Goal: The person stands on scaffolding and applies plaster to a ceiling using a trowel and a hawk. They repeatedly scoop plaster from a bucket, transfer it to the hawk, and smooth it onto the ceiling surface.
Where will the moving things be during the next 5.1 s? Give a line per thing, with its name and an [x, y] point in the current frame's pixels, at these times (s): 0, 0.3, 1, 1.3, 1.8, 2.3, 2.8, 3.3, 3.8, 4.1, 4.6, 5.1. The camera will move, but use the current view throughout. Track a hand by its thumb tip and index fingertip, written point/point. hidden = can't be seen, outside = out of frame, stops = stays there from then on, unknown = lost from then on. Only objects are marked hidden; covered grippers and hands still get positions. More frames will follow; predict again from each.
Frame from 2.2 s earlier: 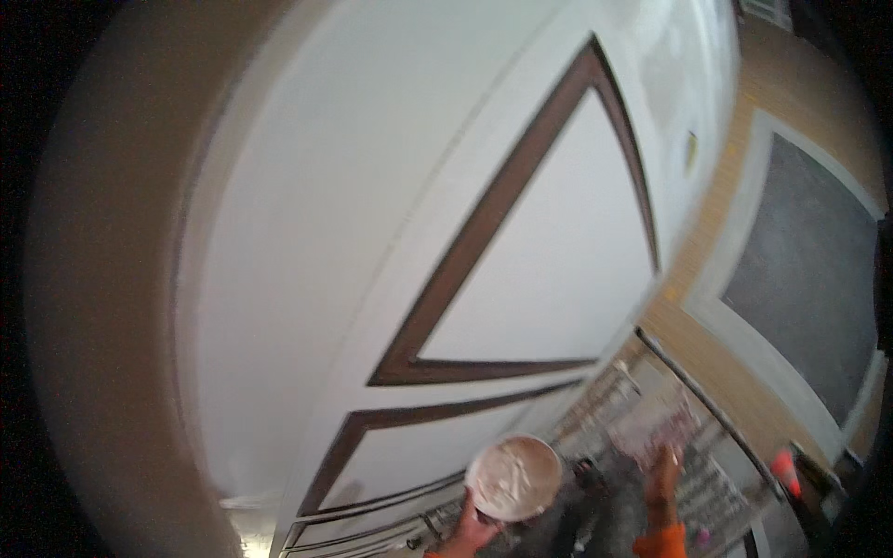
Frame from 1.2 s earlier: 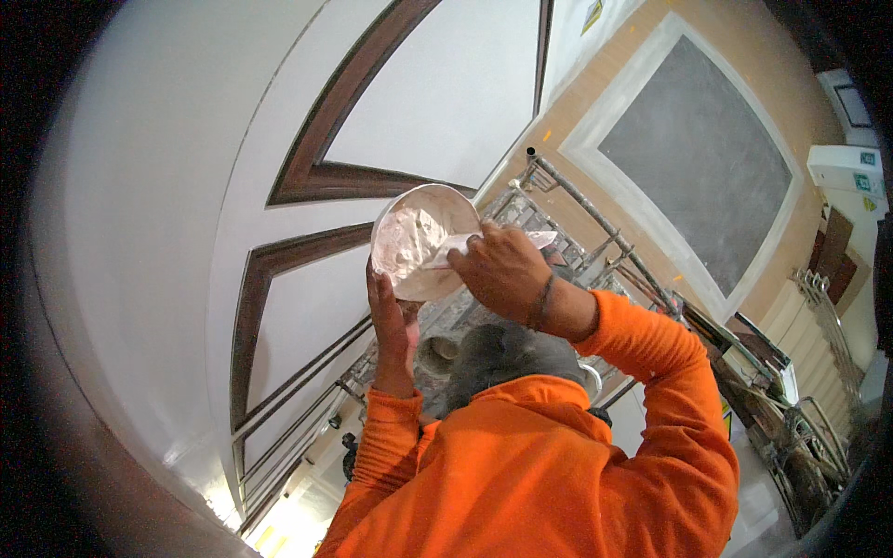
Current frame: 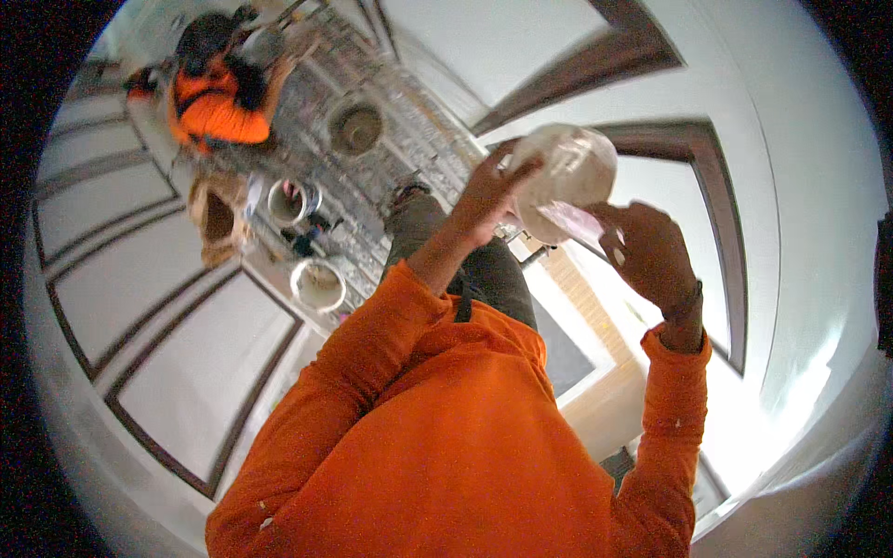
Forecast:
round plaster bowl: [564, 179] [551, 159] [468, 71] [451, 86] [449, 86] [480, 48] [500, 58] [587, 45] [599, 56] [607, 62] [620, 75] [490, 93]
flat plaster scraper: [575, 225] [586, 224] [514, 157] [476, 157] [488, 150] [537, 160] [545, 139] [722, 30] hidden outside [807, 60] hidden
left hand: [539, 162]/[528, 146] [537, 162]/[518, 151] [439, 136]/[405, 89] [368, 105]/[396, 107] [398, 109]/[398, 102] [402, 51]/[422, 53] [426, 49]/[456, 58] [572, 40]/[588, 67] unknown
right hand: [606, 233]/[593, 212] [609, 206]/[598, 181] [562, 169]/[549, 135] [520, 151]/[509, 134] [521, 156]/[519, 141] [583, 157]/[570, 143] [567, 177]/[589, 151] [637, 63]/[667, 57] [679, 53]/[699, 41] [703, 65]/[719, 46] unknown

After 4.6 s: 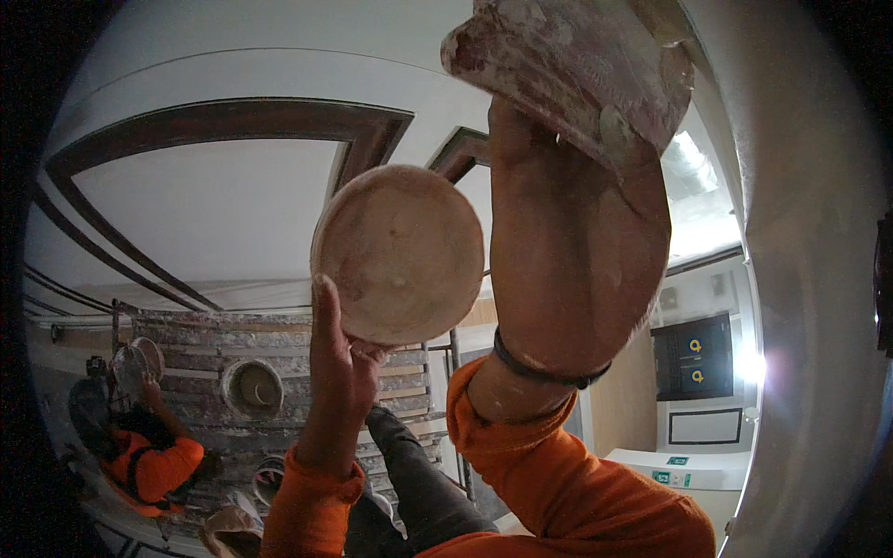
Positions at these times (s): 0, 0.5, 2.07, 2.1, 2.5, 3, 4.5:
round plaster bowl: [398, 254] [323, 353] [283, 427] [283, 427] [283, 423] [294, 415] [292, 422]
flat plaster scraper: [572, 70] [471, 34] [303, 15] [257, 45] outside [524, 74] [609, 143]
left hand: [321, 299]/[346, 264] [266, 400]/[286, 374] [247, 469]/[258, 451] [247, 469]/[259, 452] [246, 466]/[258, 447] [253, 454]/[268, 434] [256, 460]/[262, 444]
right hand: [654, 134]/[622, 59] [553, 78]/outside [341, 45]/outside [308, 76]/outside outside [613, 167]/[575, 89] [629, 205]/[636, 147]

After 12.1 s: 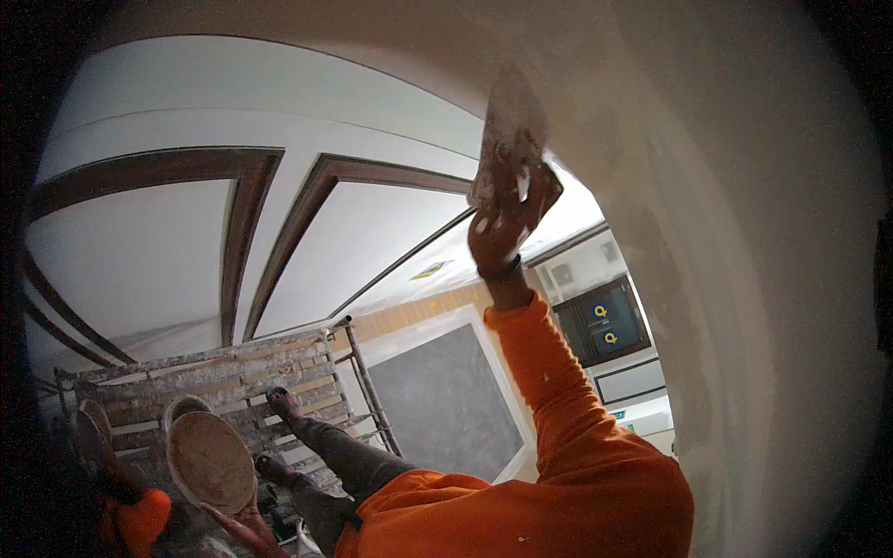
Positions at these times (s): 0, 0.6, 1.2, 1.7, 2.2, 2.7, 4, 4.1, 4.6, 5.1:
round plaster bowl: hidden [209, 468] [205, 470] [204, 476] [204, 491] hidden [208, 461] [209, 459] [205, 461] [202, 462]
flat plaster scraper: [509, 135] [558, 160] [492, 111] [527, 171] [319, 85] [555, 175] [563, 191] [555, 189] [575, 193] [492, 178]
right hand: [495, 174]/[494, 146] [552, 168]/[577, 164] [477, 166]/[478, 133] [508, 184]/[531, 153] [318, 157]/[331, 90] [528, 187]/[544, 176] [544, 208]/[566, 188] [538, 195]/[559, 175] [566, 203]/[578, 200] [491, 205]/[517, 179]

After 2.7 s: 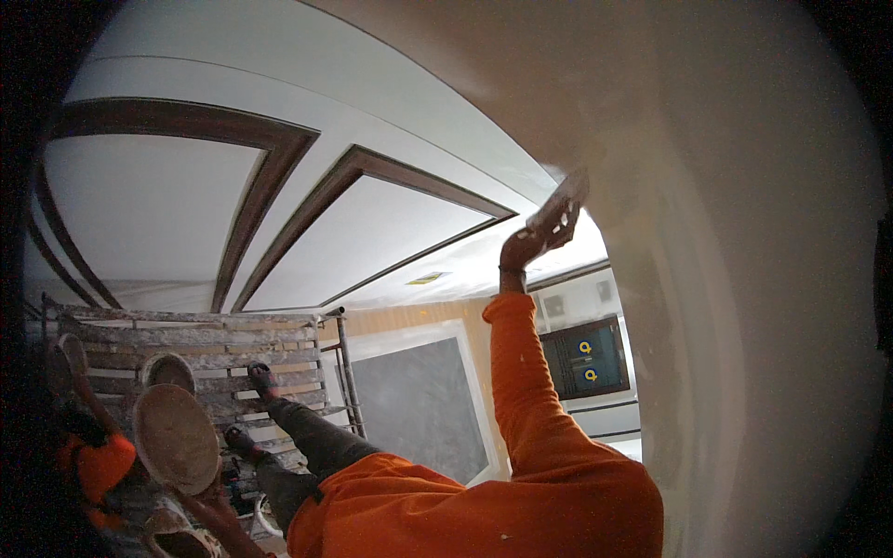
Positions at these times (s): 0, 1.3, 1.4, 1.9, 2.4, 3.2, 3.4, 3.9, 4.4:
flat plaster scraper: [564, 199] [569, 215] [562, 212] [579, 220] [507, 192] [590, 195] [573, 180] [573, 168] [590, 215]
right hand: [538, 206]/[553, 199] [549, 227]/[572, 213] [545, 216]/[568, 200] [569, 228]/[581, 227] [503, 216]/[529, 197] [579, 204]/[596, 206] [563, 182]/[591, 180] [555, 190]/[568, 166] [577, 217]/[596, 212]

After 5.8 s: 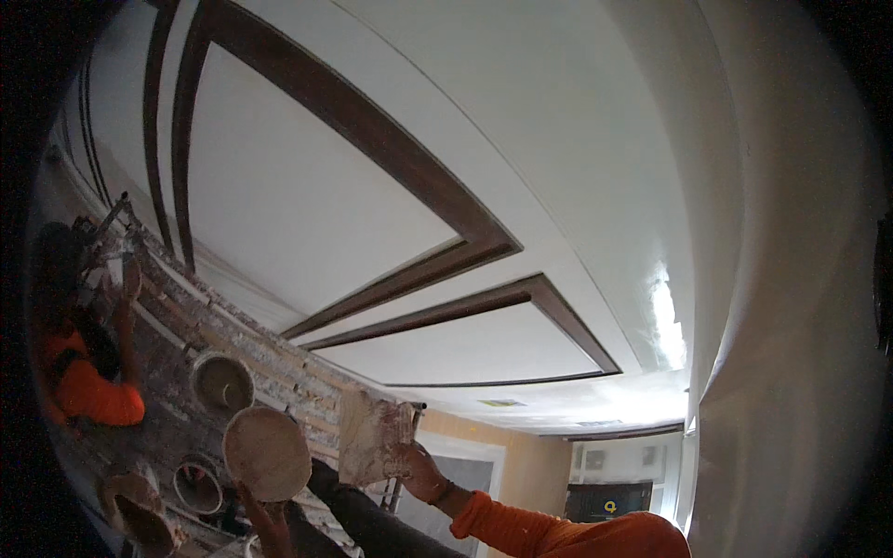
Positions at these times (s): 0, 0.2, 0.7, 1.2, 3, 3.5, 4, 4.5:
round plaster bowl: [266, 453] [259, 442] [245, 419] [258, 446] [275, 427] [276, 388] [251, 407] [240, 414]
flat plaster scraper: [375, 437] [366, 424] [351, 370] [354, 336] [287, 408] [287, 377] [256, 394] [239, 401]
small dark-labelled bucket with brush: [199, 485] [199, 485] [199, 485] [199, 485] [199, 485] [212, 484] outside [357, 553]
left hand: [236, 488]/[241, 476] [235, 478]/[238, 467] [236, 449]/[226, 438] [251, 490]/[236, 471] [218, 501]/[225, 484] [233, 512]/[233, 510] [358, 549]/[356, 554] [363, 546]/[360, 546]
right hand: [390, 460]/[384, 445] [384, 451]/[378, 433] [370, 403]/[365, 375] [375, 370]/[370, 344] [300, 411]/[292, 396] [294, 369]/[288, 366] [253, 388]/[242, 376] [241, 404]/[228, 385]

